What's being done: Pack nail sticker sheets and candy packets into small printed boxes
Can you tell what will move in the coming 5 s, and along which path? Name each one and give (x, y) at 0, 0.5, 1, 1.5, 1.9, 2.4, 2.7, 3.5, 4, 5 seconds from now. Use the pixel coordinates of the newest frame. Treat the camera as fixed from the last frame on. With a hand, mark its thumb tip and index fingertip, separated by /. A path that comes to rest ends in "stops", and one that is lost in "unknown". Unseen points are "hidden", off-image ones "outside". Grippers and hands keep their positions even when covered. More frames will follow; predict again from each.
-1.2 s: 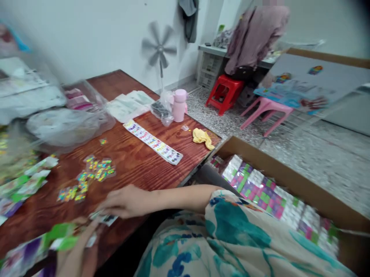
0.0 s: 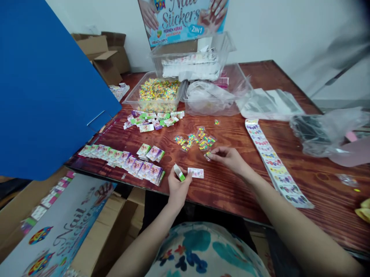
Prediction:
small green printed box: (179, 173) (184, 172) (194, 178) (195, 178) (194, 179) (195, 175) (198, 178) (197, 179) (196, 176) (199, 179)
clear packet of colorful candy: (208, 156) (198, 168) (196, 171) (196, 171) hidden hidden hidden hidden hidden hidden
left hand: (191, 172)/(184, 173) (196, 171)/(187, 173) (194, 181)/(190, 175) (197, 181)/(190, 174) (197, 181)/(191, 172) (200, 181)/(192, 166) (205, 182)/(197, 170) (200, 181)/(191, 171) (201, 178)/(190, 169) (203, 183)/(195, 173)
right hand: (205, 156)/(208, 158) (200, 168)/(201, 168) (199, 172)/(196, 176) (198, 170)/(196, 169) (198, 173)/(192, 170) (201, 169)/(203, 155) (199, 171)/(197, 171) (201, 174)/(198, 172) (205, 173)/(198, 170) (204, 180)/(200, 181)

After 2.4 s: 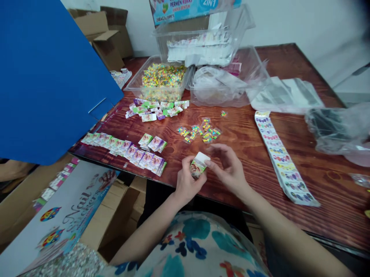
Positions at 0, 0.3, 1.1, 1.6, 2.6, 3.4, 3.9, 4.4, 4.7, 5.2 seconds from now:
small green printed box: (198, 167) (201, 170) (199, 171) (199, 168) (202, 171) (197, 165) (197, 165) (185, 160) (178, 158) (170, 154)
left hand: (203, 173)/(196, 158) (208, 174)/(200, 162) (203, 173)/(193, 163) (203, 170)/(193, 161) (206, 176)/(198, 165) (202, 169)/(193, 159) (201, 169)/(194, 159) (176, 148)/(178, 146) (179, 150)/(179, 147) (141, 104)/(133, 102)
right hand: (205, 161)/(208, 147) (202, 164)/(201, 163) (205, 166)/(201, 164) (209, 166)/(202, 162) (207, 172)/(203, 173) (206, 164)/(201, 165) (204, 167)/(198, 167) (199, 133)/(196, 133) (181, 119)/(178, 118) (164, 109)/(166, 104)

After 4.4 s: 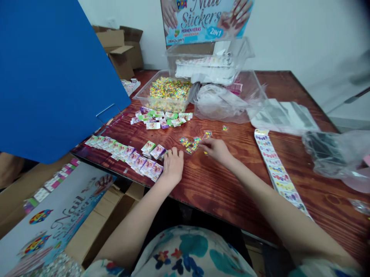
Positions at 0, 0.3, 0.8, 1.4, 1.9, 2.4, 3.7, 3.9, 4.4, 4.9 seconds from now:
small green printed box: (186, 171) (179, 168) (171, 164) stops
pile of small printed boxes: (160, 119) (160, 119) (160, 118) (163, 121) (190, 129) stops
nail sticker sheet: hidden hidden hidden hidden hidden (294, 203) (243, 184) (232, 180) (221, 176) (225, 168)
left hand: (177, 158)/(180, 156) (180, 161)/(181, 157) (147, 112)/(140, 110) (157, 112)/(152, 114) (183, 128)/(179, 126) (207, 141)/(203, 134) (253, 171)/(244, 171) (240, 170)/(232, 170) (223, 168)/(217, 169) (209, 152)/(212, 151)
right hand: (201, 146)/(198, 145) (184, 131)/(182, 129) (168, 120)/(171, 115) (176, 130)/(175, 126) (214, 138)/(210, 133) (280, 174)/(274, 160) (251, 171)/(241, 167) (243, 179)/(234, 167) (230, 184)/(219, 174) (228, 168)/(224, 168)

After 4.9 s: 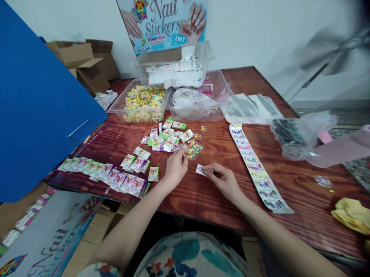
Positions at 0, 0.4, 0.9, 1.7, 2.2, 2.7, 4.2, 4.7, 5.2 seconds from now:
nail sticker sheet: (203, 170) (207, 167) (211, 161) (228, 154) (210, 165) (199, 178) (187, 185) hidden hidden
small green printed box: (187, 136) (186, 133) (193, 140) (198, 155) (198, 175) (189, 182) (186, 194) (184, 194) (190, 201)
clear packet of colorful candy: hidden hidden hidden (210, 147) (211, 163) (201, 177) hidden hidden hidden
left hand: (186, 157)/(189, 155) (187, 138)/(188, 127) (189, 135)/(194, 133) (207, 149)/(205, 147) (204, 162)/(203, 161) (194, 181)/(188, 174) (191, 199)/(182, 186) (193, 203)/(182, 183) (199, 210)/(189, 188)
right hand: (205, 171)/(202, 170) (207, 166)/(206, 161) (212, 161)/(212, 156) (228, 153)/(229, 148) (210, 165)/(212, 161) (200, 177)/(201, 175) (192, 192)/(191, 176) (198, 193)/(187, 188) (192, 194)/(186, 179)

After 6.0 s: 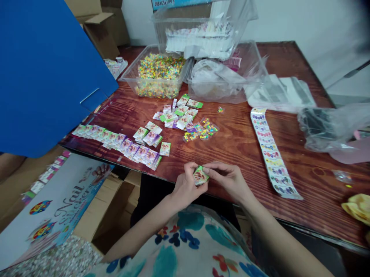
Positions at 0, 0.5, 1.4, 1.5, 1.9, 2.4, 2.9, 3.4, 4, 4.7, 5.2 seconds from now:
small green printed box: (201, 176) (198, 177) (174, 148) stops
small purple printed box: hidden hidden hidden hidden (191, 128) (202, 158) (200, 165) (215, 162) (192, 156) (185, 155) (182, 160)
nail sticker sheet: hidden hidden hidden hidden hidden hidden (278, 173) (231, 171) (209, 175) (209, 167) (203, 168)
left hand: (206, 180)/(197, 167) (204, 182)/(195, 169) (178, 157)/(176, 150) (178, 158)/(177, 151) (180, 160)/(176, 153) (198, 162)/(199, 149) (210, 166)/(203, 165) (232, 166)/(220, 163) (211, 165)/(199, 160) (204, 161)/(196, 160) (199, 163)/(188, 160)
right hand: (205, 171)/(202, 167) (206, 178)/(197, 170) (177, 138)/(176, 140) (182, 129)/(181, 132) (190, 130)/(191, 123) (217, 153)/(210, 150) (269, 145)/(265, 140) (252, 150)/(242, 151) (219, 171)/(210, 163) (214, 177)/(204, 167) (215, 126)/(216, 126)

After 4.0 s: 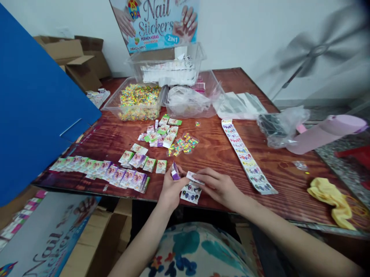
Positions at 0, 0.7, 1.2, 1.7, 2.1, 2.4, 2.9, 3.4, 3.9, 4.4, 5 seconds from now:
small purple printed box: (175, 172) (169, 173) (168, 177) (170, 176) (174, 176) (180, 180) (184, 185) stops
nail sticker sheet: (193, 188) (192, 181) (188, 182) (187, 178) (189, 176) (186, 174) (187, 177) (185, 179) hidden hidden hidden
clear packet of colorful candy: hidden hidden (195, 141) (200, 142) (188, 176) (185, 173) (186, 178) hidden hidden hidden hidden
left hand: (193, 179)/(182, 175) (186, 176)/(180, 175) (183, 178)/(173, 176) (182, 176)/(175, 175) (185, 176)/(178, 176) (184, 184)/(178, 174) (189, 186)/(181, 179) (190, 186)/(182, 179) (190, 185)/(183, 176) (194, 185)/(184, 176) (190, 186)/(180, 176)
right hand: (200, 182)/(192, 177) (198, 189)/(188, 181) (195, 141)/(195, 140) (202, 145)/(204, 147) (191, 174)/(194, 171) (191, 171)/(190, 168) (186, 179)/(185, 177) (188, 179)/(184, 179) (191, 181)/(177, 174) (186, 176)/(185, 166) (186, 180)/(185, 177)

